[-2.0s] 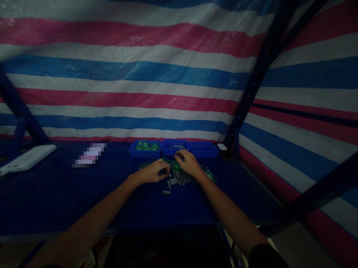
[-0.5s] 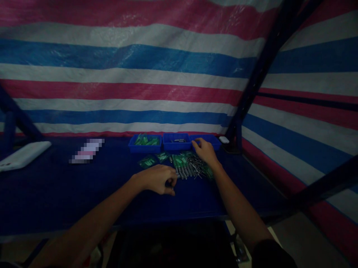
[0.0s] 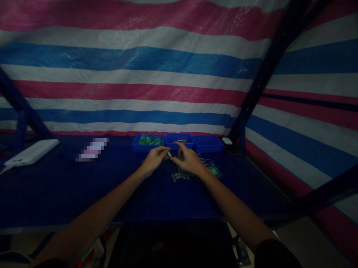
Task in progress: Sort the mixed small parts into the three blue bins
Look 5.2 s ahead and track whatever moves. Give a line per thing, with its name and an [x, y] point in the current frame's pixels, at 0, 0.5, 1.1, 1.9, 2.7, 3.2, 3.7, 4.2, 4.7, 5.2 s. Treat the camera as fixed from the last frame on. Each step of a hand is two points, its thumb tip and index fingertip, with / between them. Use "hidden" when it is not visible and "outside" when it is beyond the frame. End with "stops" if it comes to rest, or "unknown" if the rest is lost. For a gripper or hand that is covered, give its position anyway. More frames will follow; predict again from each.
gray metal cylinder: [169, 154] [177, 145] hidden hidden hidden hidden hidden hidden hidden hidden
gray metal cylinder: hidden hidden hidden [170, 156] [188, 129] hidden hidden hidden hidden hidden
small green plastic packet: hidden hidden hidden hidden [163, 156] [167, 151] [169, 152] [165, 150] [140, 132] hidden
left hand: [171, 151]/[171, 150] [171, 155]/[174, 156] [169, 159]/[171, 159] [170, 154]/[170, 151] [166, 158]/[164, 154] [162, 149]/[163, 150] [164, 148]/[166, 147] [163, 146]/[165, 145] [140, 133]/[138, 130] [152, 145]/[149, 143]
right hand: [173, 158]/[174, 144] [180, 145]/[177, 146] [170, 157]/[169, 152] [172, 155]/[173, 160] [187, 133]/[188, 131] [183, 149]/[182, 149] [169, 149]/[169, 152] [172, 155]/[169, 155] [179, 157]/[172, 151] [170, 161]/[165, 150]

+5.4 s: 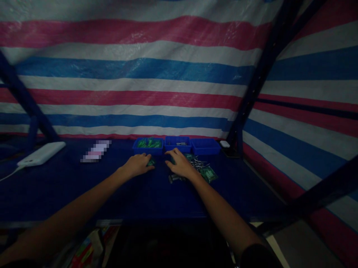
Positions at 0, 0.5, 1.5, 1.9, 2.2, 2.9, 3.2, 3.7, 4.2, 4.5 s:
small green plastic packet: [150, 162] [176, 145] [169, 148] [163, 156] [137, 131] hidden hidden hidden hidden hidden
left hand: [153, 165]/[150, 159] [168, 155]/[173, 154] [169, 160]/[172, 159] [163, 150]/[165, 148] [141, 133]/[135, 127] [155, 141]/[155, 140] [156, 142]/[156, 141] [151, 147]/[153, 146] [145, 147]/[149, 146] [145, 146]/[147, 147]
right hand: [166, 162]/[164, 154] [175, 148]/[169, 154] [170, 148]/[168, 156] [170, 157]/[161, 151] [169, 155]/[170, 142] [167, 159]/[168, 151] [167, 160]/[166, 154] [166, 161]/[166, 155] stops

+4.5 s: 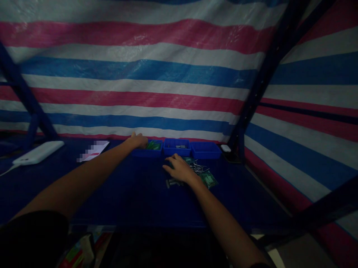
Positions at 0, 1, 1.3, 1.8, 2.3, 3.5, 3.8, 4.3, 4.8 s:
small green plastic packet: hidden hidden hidden [178, 166] [178, 166] [161, 145] [172, 148] [146, 144] [141, 145]
left hand: [144, 148]/[146, 149] [146, 143]/[142, 145] [150, 142]/[142, 143] [147, 147]/[145, 148] [161, 150]/[160, 148] [162, 147]/[164, 150] [163, 154]/[171, 148] [147, 144]/[149, 142] [135, 148]/[140, 146]
right hand: [164, 167]/[164, 161] [163, 168]/[164, 162] [163, 169]/[164, 162] [186, 150]/[186, 146] [205, 156]/[207, 158] [170, 153]/[167, 152] [176, 146]/[172, 149] [169, 153]/[169, 150] [176, 147]/[178, 143]

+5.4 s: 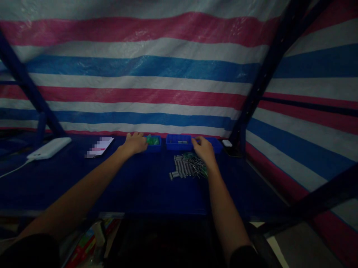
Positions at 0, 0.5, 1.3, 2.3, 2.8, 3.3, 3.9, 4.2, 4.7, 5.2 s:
small green plastic packet: [204, 170] [207, 163] [175, 148] [169, 158] [171, 160] [171, 160] [182, 153] [182, 156] [181, 156] [174, 150]
left hand: [148, 143]/[147, 142] [181, 159]/[184, 159] [172, 156]/[176, 150] [166, 160]/[172, 157] [167, 167]/[170, 161] [169, 163]/[168, 158] [172, 154]/[176, 153] [161, 145]/[164, 141] [146, 143]/[147, 146] [136, 138]/[136, 139]
right hand: [194, 141]/[195, 143] [202, 157]/[203, 159] [175, 144]/[174, 147] [222, 134]/[218, 133] [219, 144]/[221, 142] [219, 143]/[222, 142] [199, 144]/[197, 145] [184, 150]/[187, 154] [180, 151]/[181, 153] [174, 146]/[175, 147]

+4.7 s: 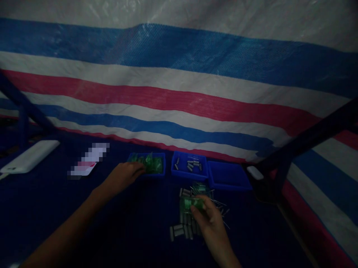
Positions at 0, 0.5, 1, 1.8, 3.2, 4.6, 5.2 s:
small green plastic packet: [190, 205] [181, 194] [138, 164] hidden hidden hidden hidden
small green plastic packet: [200, 191] [200, 191] [200, 191] [197, 191] [174, 189] hidden hidden
left hand: [143, 170]/[145, 172] [128, 169]/[130, 167] [126, 162]/[131, 162] [181, 214]/[188, 219] [165, 191]/[168, 190] [131, 158]/[130, 158] [172, 196]/[178, 194]
right hand: [191, 205]/[192, 201] [183, 196]/[184, 192] [142, 167]/[139, 161] [206, 198]/[199, 190] [184, 201]/[178, 197] [191, 204]/[186, 194] [188, 198]/[186, 188]

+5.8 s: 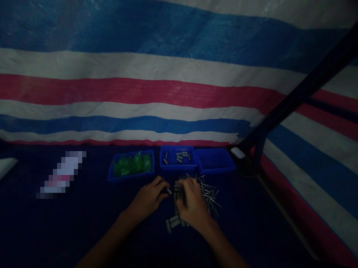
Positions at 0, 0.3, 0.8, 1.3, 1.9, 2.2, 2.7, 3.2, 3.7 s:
gray metal cylinder: [169, 191] [171, 192] [188, 167] hidden hidden hidden hidden hidden hidden
gray metal cylinder: [168, 226] [168, 226] [168, 226] [166, 212] [164, 197] [166, 194] [169, 153] stops
gray metal cylinder: hidden hidden [173, 218] [173, 218] [173, 218] [173, 218] [173, 215] [162, 192] [157, 192]
left hand: [166, 194]/[170, 188] [169, 191]/[170, 197] [171, 209]/[171, 208] [169, 215]/[171, 217] [163, 202]/[163, 198] [162, 193]/[165, 195] [167, 216]/[170, 216] [161, 193]/[160, 196] [155, 191]/[158, 195]
right hand: [182, 198]/[176, 188] [174, 197]/[169, 192] [186, 173]/[188, 167] [176, 187]/[173, 178] [168, 195]/[168, 199] [168, 193]/[166, 194] [176, 186]/[176, 178] [166, 196]/[161, 194] [163, 196]/[159, 194]

